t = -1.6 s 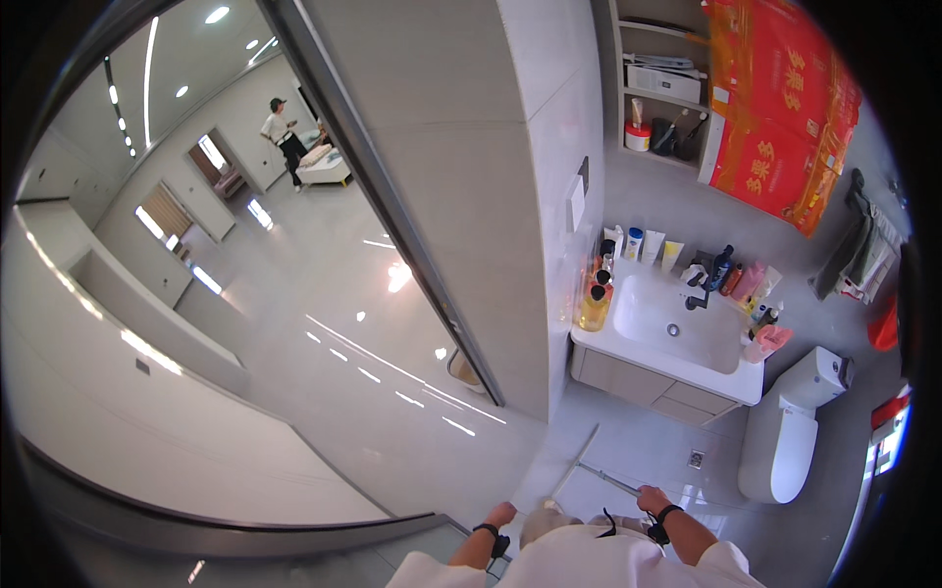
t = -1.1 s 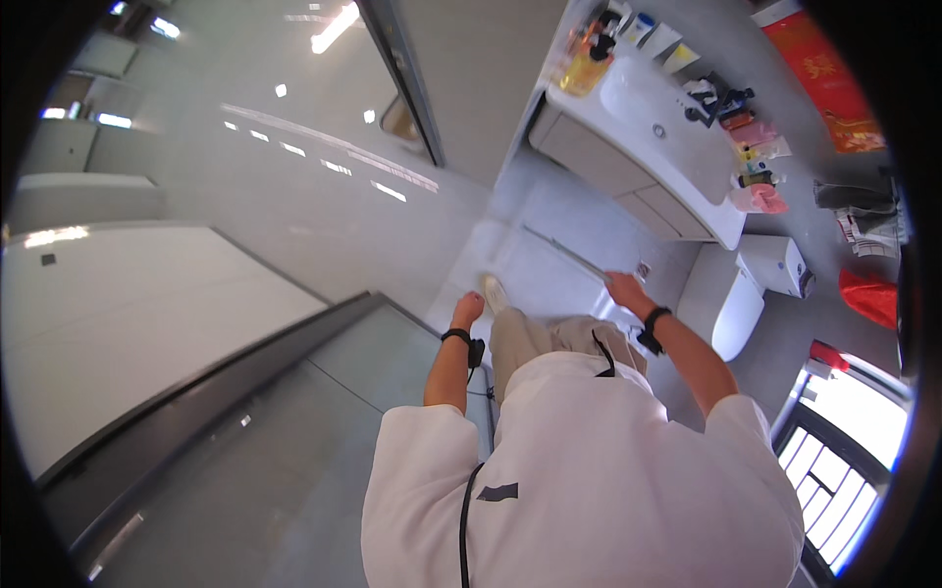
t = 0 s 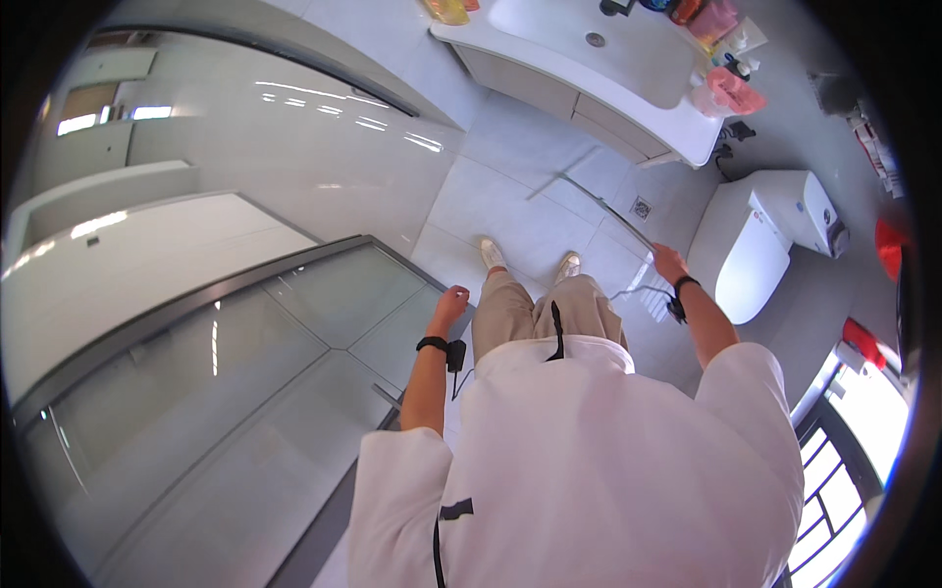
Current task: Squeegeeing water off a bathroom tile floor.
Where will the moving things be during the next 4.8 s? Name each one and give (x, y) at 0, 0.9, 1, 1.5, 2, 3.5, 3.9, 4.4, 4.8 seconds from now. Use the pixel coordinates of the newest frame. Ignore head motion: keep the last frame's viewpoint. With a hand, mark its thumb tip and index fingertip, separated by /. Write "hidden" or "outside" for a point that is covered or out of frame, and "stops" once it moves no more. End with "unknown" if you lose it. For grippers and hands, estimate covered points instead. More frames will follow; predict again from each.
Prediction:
long-handled floor squeegee: (601, 203) (398, 175) (376, 167) (419, 176) (529, 193) (465, 135) (470, 140) (489, 152) (551, 195)
left hand: (462, 295)/(463, 295) (439, 285)/(444, 286) (429, 281)/(432, 282) (404, 278)/(409, 280) (400, 266)/(403, 267) (383, 269)/(389, 270) (389, 263)/(395, 265) (391, 283)/(395, 286) (377, 232)/(381, 234)
right hand: (650, 251)/(648, 242) (457, 183)/(462, 173) (426, 172)/(430, 164) (481, 191)/(481, 183) (574, 228)/(573, 220) (504, 158)/(509, 154) (515, 163)/(522, 159) (540, 192)/(540, 187) (599, 253)/(595, 241)

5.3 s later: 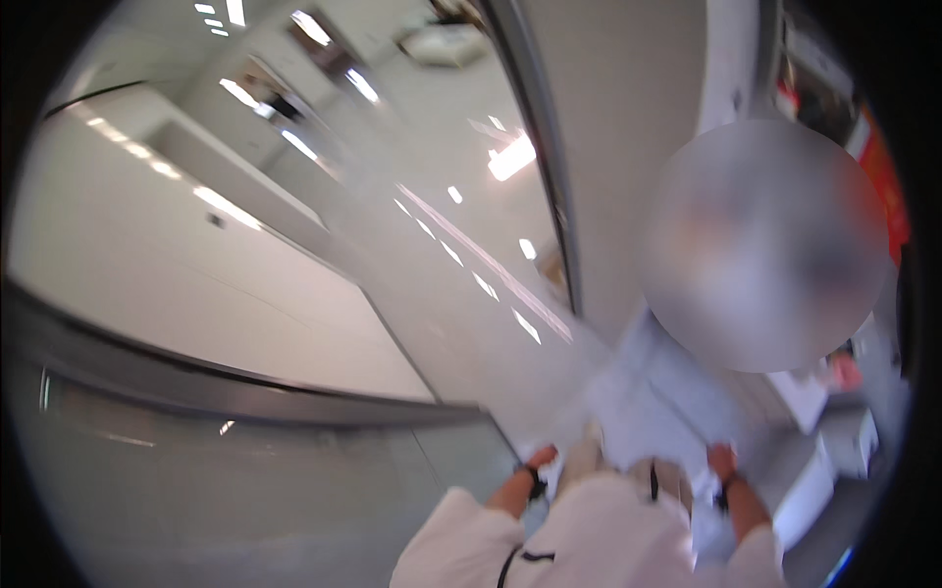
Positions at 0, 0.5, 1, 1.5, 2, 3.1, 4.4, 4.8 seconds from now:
long-handled floor squeegee: (674, 407) (637, 373) (701, 444) (718, 454) (689, 456) (740, 551) (772, 449) (753, 458)
left hand: (555, 455)/(556, 456) (549, 493)/(548, 495) (562, 480)/(560, 481) (605, 496)/(603, 494) (571, 531)/(571, 531) (610, 534)/(606, 534) (605, 579)/(603, 578) (619, 553)/(618, 553)
right hand: (707, 455)/(709, 451) (673, 408)/(671, 406) (725, 484)/(723, 480) (728, 500)/(727, 495) (716, 498)/(710, 490) outside (768, 484)/(767, 480) (747, 518)/(749, 512)

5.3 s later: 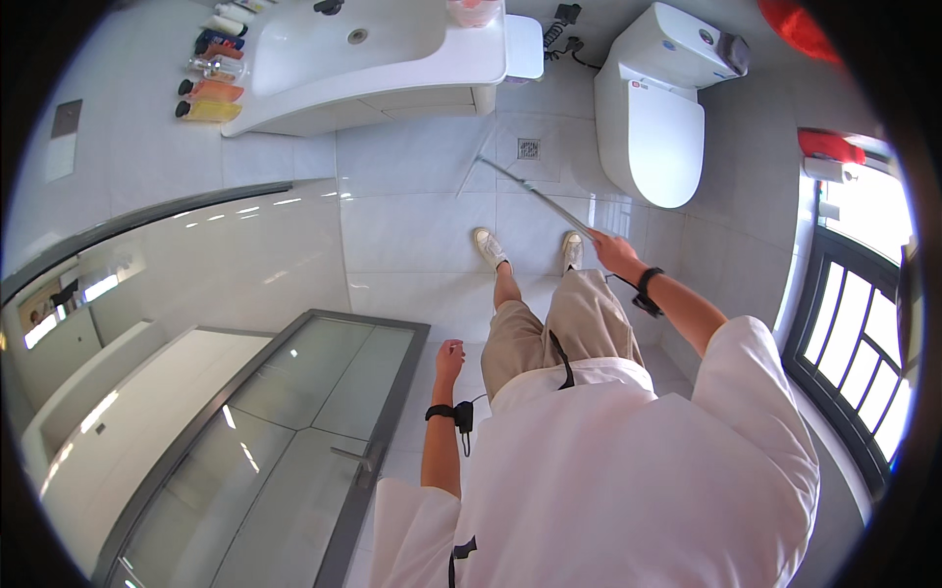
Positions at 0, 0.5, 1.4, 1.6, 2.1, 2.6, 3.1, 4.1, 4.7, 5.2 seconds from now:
long-handled floor squeegee: (527, 187) (577, 189) (589, 151) (543, 180) (479, 232) (362, 250) (471, 148) (484, 332) (499, 242) (376, 260)
left hand: (460, 346)/(462, 343) (510, 390)/(511, 387) (518, 399)/(518, 393) (501, 395)/(502, 391) (418, 328)/(421, 326) (480, 388)/(480, 386) (547, 351)/(548, 348) (685, 338)/(690, 334) (609, 344)/(615, 343) (524, 344)/(524, 339)
right hand: (599, 244)/(592, 235) (639, 216)/(627, 206) (601, 203)/(602, 201) (575, 248)/(580, 248) (556, 272)/(563, 261) (419, 233)/(416, 231) (559, 138)/(548, 133) (503, 289)/(497, 291) (526, 188)/(521, 187) (392, 215)/(394, 212)

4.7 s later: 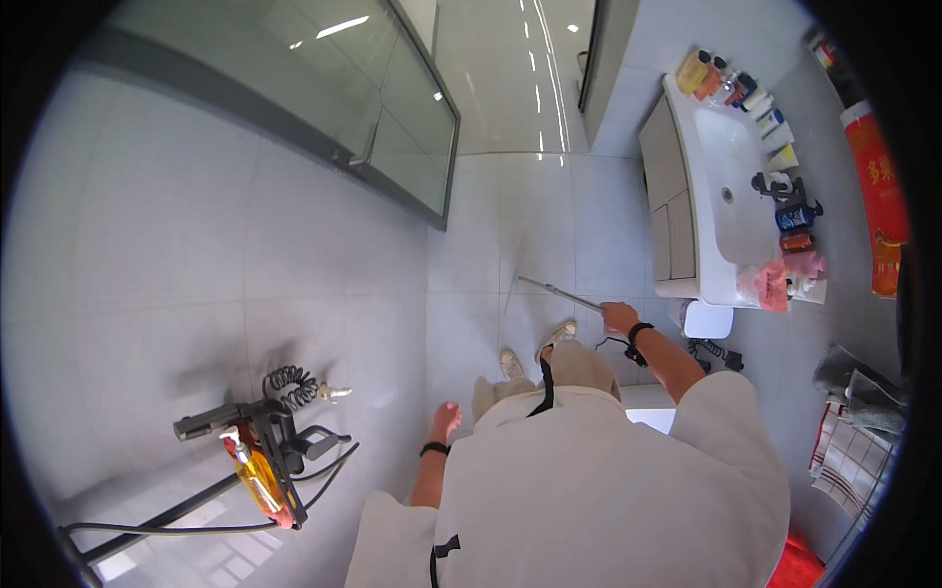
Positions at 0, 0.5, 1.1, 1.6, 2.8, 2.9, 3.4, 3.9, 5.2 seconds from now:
long-handled floor squeegee: (552, 290) (541, 178) (473, 146) (580, 158) (582, 162) (580, 163) (567, 231) (543, 318) (577, 157)
left hand: (455, 406)/(457, 412) (454, 320)/(458, 320) (439, 310)/(442, 314) (427, 284)/(428, 288) (488, 114)/(487, 118) (491, 108)/(490, 112) (469, 149)/(469, 152) (455, 148)/(456, 151) (460, 160)/(460, 150)
right hand: (604, 312)/(602, 308) (584, 195)/(585, 197) (520, 149)/(519, 154) (633, 182)/(632, 187) (576, 206)/(580, 207) (572, 204)/(576, 205) (552, 294)/(559, 288) (480, 359)/(488, 360) (580, 212)/(583, 213)

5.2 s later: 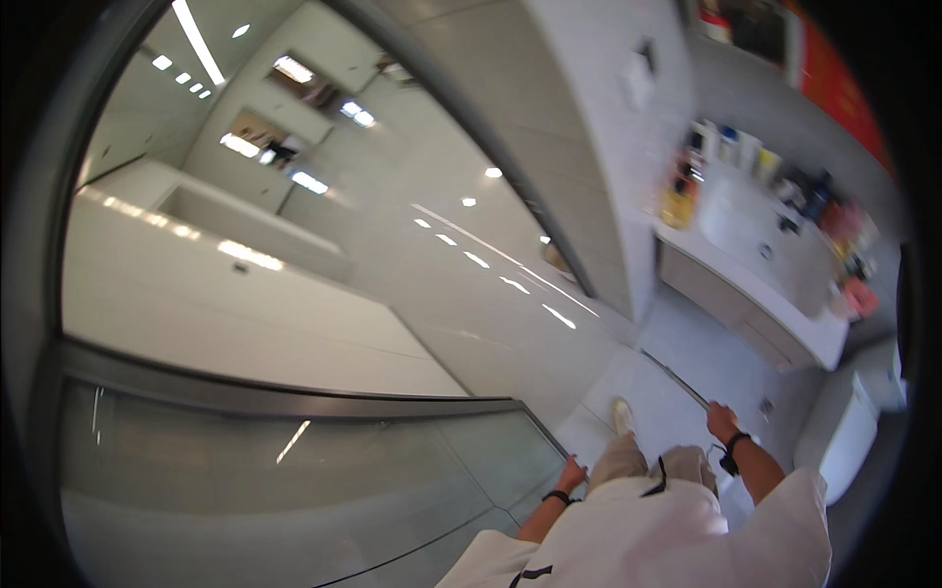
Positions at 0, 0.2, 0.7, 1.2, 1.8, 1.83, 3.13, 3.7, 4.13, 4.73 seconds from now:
long-handled floor squeegee: (671, 373) (655, 344) (666, 347) (683, 358) (679, 359) (677, 359) (682, 367) (690, 359) (687, 362) (681, 362)
left hand: (591, 465)/(579, 454) (577, 448)/(568, 437) (572, 438)/(564, 430) (587, 440)/(579, 431) (584, 431)/(577, 422) stops
right hand: (717, 416)/(718, 412) (692, 380)/(693, 374) (709, 378)/(709, 372) (727, 383)/(736, 380) (715, 392)/(727, 392) (716, 393)/(728, 393) (728, 418)/(735, 419) (737, 393)/(741, 400) (737, 395)/(737, 406) (729, 398)/(731, 409)

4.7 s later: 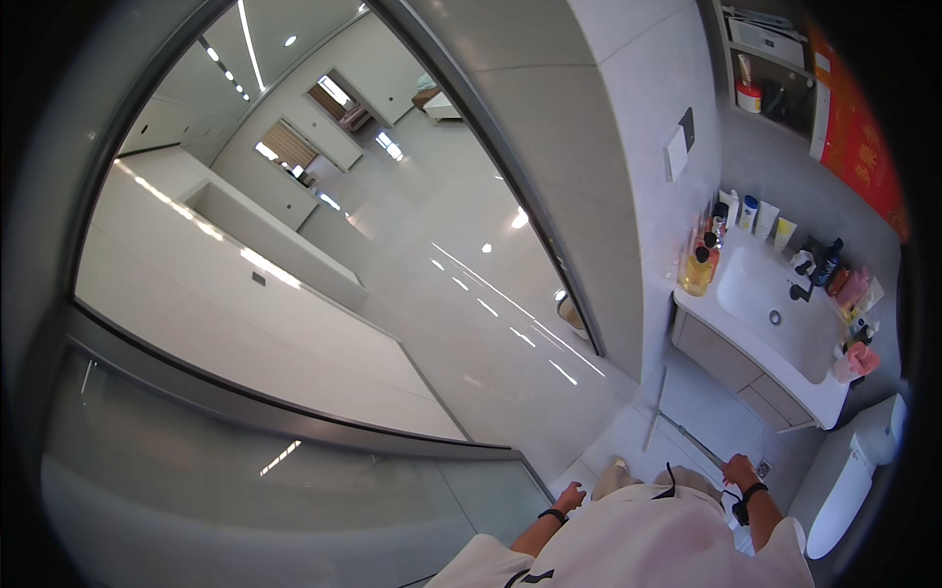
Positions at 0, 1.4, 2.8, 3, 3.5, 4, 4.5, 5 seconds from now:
right hand: (727, 467)/(727, 477) (730, 470)/(730, 479) (728, 479)/(731, 483) (728, 478)/(730, 482) (727, 482)/(731, 483) (727, 482)/(731, 483) (724, 486)/(730, 489) (710, 472)/(711, 461)

